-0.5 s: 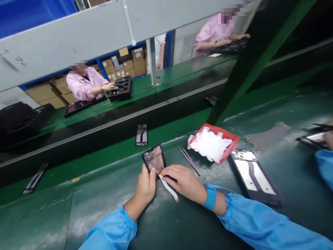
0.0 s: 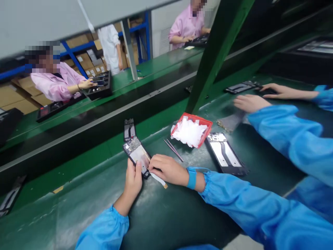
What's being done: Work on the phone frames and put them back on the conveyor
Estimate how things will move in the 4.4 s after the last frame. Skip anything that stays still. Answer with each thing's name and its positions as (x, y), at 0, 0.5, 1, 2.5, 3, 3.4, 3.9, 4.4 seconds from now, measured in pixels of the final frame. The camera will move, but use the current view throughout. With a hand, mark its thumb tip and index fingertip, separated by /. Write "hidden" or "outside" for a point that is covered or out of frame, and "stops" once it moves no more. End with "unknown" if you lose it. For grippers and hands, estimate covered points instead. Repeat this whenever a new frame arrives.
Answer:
black phone frame with flex cable: (138, 156) (140, 157) (138, 158) (150, 164) (149, 163) (147, 155) (151, 155) (154, 158)
white backing strip: (158, 179) (173, 139) hidden hidden hidden hidden hidden hidden
left hand: (139, 162)/(138, 156) (139, 160)/(138, 155) (140, 162)/(136, 154) (150, 165)/(145, 157) (147, 161)/(143, 155) (138, 156)/(133, 151) (144, 161)/(138, 155) (148, 166)/(142, 159)
right hand: (150, 170)/(151, 172) (177, 130)/(176, 129) (158, 166)/(148, 160) (154, 166)/(150, 164) (154, 165)/(149, 163) (162, 154)/(157, 144) (157, 154)/(159, 142) (149, 161)/(155, 144)

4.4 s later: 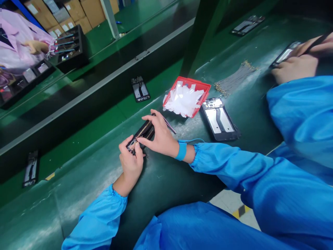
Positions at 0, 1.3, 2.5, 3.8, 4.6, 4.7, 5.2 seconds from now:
black phone frame with flex cable: (142, 135) (144, 153) (140, 149) (143, 146) stops
left hand: (137, 144)/(130, 138) (145, 145)/(137, 136) (137, 143)/(130, 132) (136, 141)/(129, 134) (143, 145)/(134, 137) (141, 143)/(132, 136) (143, 145)/(137, 136)
right hand: (138, 138)/(143, 119) (142, 142)/(139, 132) (144, 138)/(137, 137) (143, 142)/(142, 143) (143, 143)/(142, 142) (143, 143)/(139, 140) (144, 144)/(140, 144)

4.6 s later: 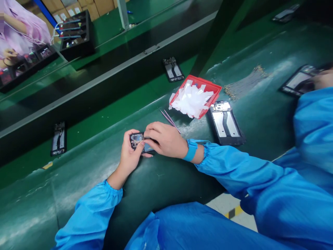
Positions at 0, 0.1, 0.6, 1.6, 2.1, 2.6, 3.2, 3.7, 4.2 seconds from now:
black phone frame with flex cable: (148, 142) (147, 142) (146, 141) (142, 139) (144, 139) (142, 138) (147, 149) (145, 150) (137, 149)
left hand: (146, 141)/(137, 133) (144, 140)/(136, 132) (146, 141)/(140, 132) (140, 136)/(135, 131) (143, 142)/(136, 135) (134, 136)/(129, 126) (147, 142)/(140, 133) (145, 140)/(140, 135) (132, 134)/(127, 129)
right hand: (147, 140)/(145, 138) (147, 140)/(143, 137) (147, 140)/(144, 140) (148, 138)/(142, 136) (145, 136)/(150, 132) (150, 134)/(146, 129) (146, 140)/(144, 129) (147, 140)/(139, 125) (140, 145)/(136, 135)

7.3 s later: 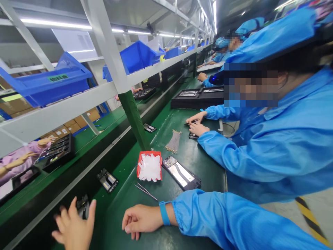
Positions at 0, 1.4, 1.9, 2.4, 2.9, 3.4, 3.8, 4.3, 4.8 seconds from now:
black phone frame with flex cable: (82, 207) (115, 229) (117, 227) (121, 228) (131, 234) (129, 228) (134, 238) (127, 239) (130, 239)
left hand: (88, 206)/(72, 206) (119, 236)/(114, 231) (121, 239)/(118, 230) (121, 234)/(120, 224) (136, 233)/(126, 222) (135, 234)/(124, 222) (127, 234)/(124, 228) (115, 231)/(109, 237) (121, 238)/(108, 228)
right hand: (122, 235)/(125, 230) (130, 222)/(124, 212) (131, 228)/(124, 226) (132, 220)/(124, 219) (132, 218)/(130, 223) (130, 219)/(121, 212) (126, 230)/(123, 227) (126, 234)/(126, 234) (126, 238)/(124, 232)

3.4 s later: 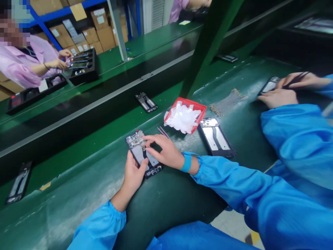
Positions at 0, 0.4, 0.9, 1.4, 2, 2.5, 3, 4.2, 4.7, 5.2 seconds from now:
black phone frame with flex cable: (144, 153) (144, 160) (139, 158) (141, 159) stops
left hand: (147, 159)/(137, 147) (140, 155)/(135, 150) (132, 150)/(123, 151) (135, 156)/(122, 145) (133, 158)/(125, 148) (140, 161)/(140, 160) (140, 158)/(141, 159) (142, 159)/(136, 150) stops
right hand: (147, 148)/(141, 140) (139, 153)/(136, 150) (139, 155)/(139, 155) (138, 157)/(137, 153) (142, 157)/(143, 158) (143, 156)/(144, 159) (143, 154)/(145, 156) (145, 156)/(143, 156) stops

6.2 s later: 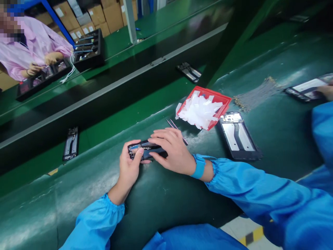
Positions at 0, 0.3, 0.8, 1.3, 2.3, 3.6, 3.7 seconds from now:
black phone frame with flex cable: (147, 149) (147, 147) (150, 150) (147, 152) (152, 155) (152, 158) (149, 155)
left hand: (144, 148)/(137, 142) (142, 148)/(135, 141) (147, 155)/(139, 147) (145, 146)/(139, 143) (153, 147)/(146, 136) (152, 147)/(148, 141) (146, 142)/(141, 137)
right hand: (153, 150)/(148, 141) (155, 143)/(153, 134) (148, 149)/(156, 143) (153, 145)/(151, 140) (152, 147)/(150, 138) (153, 148)/(151, 145) (151, 147)/(145, 140)

